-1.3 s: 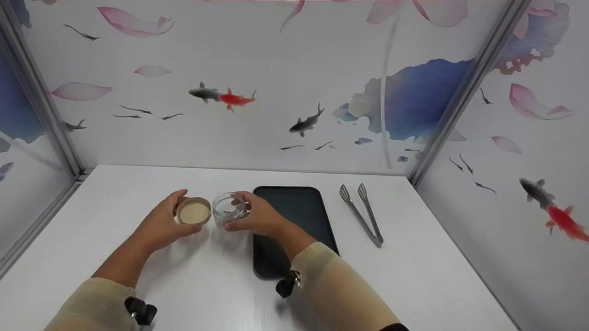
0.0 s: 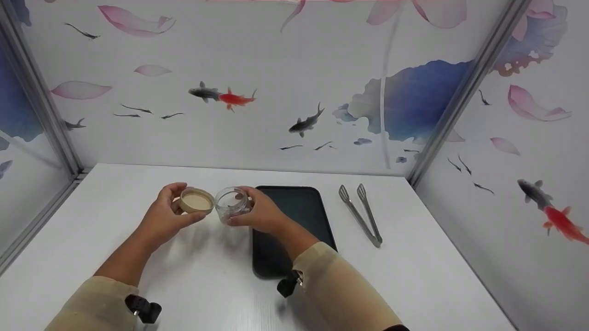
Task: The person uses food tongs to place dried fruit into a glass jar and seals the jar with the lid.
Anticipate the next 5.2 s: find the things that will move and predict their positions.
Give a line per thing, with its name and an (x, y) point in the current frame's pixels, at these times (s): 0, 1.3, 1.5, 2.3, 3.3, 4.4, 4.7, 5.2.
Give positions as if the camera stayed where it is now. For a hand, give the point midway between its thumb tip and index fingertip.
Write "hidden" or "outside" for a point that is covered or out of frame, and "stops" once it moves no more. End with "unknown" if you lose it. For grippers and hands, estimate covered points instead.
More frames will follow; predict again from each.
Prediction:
beige round lid: (196, 200) (197, 193) (201, 192) (218, 196) (222, 199) (225, 205) (222, 202) (228, 208)
clear glass jar: (232, 204) (231, 206) (230, 205) (229, 212) (232, 215) (237, 215) (232, 220) (238, 216)
left hand: (202, 200) (208, 191) (211, 190) (231, 194) (234, 199) (237, 203) (236, 195) (240, 207)
right hand: (236, 206) (234, 207) (234, 207) (230, 210) (229, 212) (227, 216) stops

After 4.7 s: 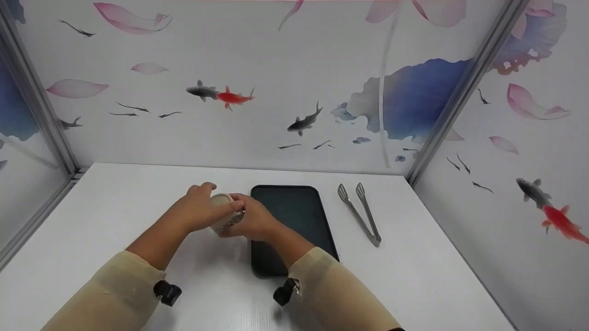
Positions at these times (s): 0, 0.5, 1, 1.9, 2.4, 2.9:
clear glass jar: (230, 220) (236, 215) (232, 219) (239, 211) (235, 212) (231, 219)
left hand: (234, 194) (238, 206) (236, 198) (237, 201) (229, 198) (227, 209)

